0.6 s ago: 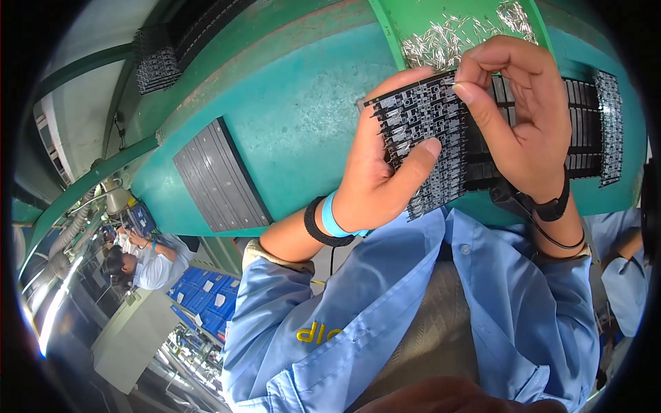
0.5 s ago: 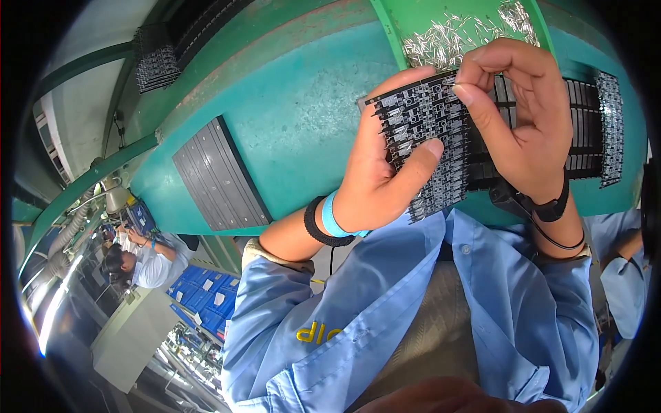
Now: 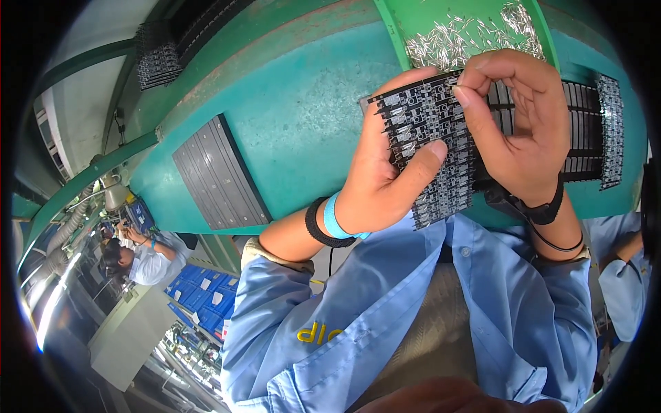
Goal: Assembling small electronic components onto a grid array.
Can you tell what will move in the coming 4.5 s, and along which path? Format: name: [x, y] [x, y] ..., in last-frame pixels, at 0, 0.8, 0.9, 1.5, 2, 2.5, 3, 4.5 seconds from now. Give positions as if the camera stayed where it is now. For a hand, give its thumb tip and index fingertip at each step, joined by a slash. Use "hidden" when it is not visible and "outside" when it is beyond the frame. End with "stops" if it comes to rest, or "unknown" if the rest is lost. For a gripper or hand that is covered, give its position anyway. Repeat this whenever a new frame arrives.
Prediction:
black circuit board panel: [430, 147] [431, 150] [430, 150] [432, 152] [433, 154] [433, 154] [433, 156] [436, 160]
right hand: [465, 94]/[481, 61] [459, 93]/[472, 74] [459, 92]/[469, 77] [458, 94]/[476, 83] [458, 94]/[477, 89] [458, 94]/[473, 91] [460, 97]/[476, 92] [471, 114]/[442, 45]

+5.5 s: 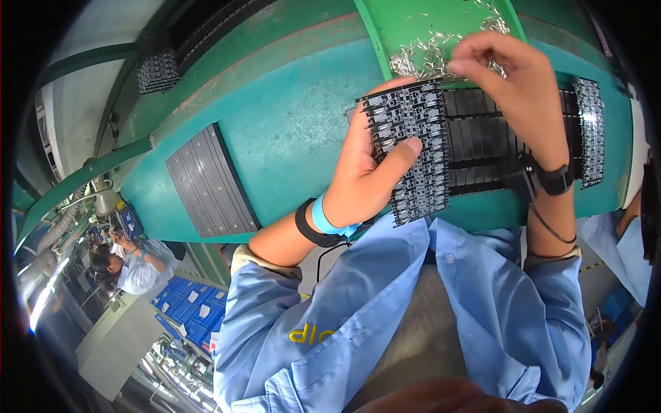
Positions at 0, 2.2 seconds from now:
black circuit board panel: [411, 151] [376, 131]
left hand: [416, 144]/[407, 81] [370, 117]/[349, 67]
right hand: [460, 66]/[453, 56] [442, 108]/[446, 97]

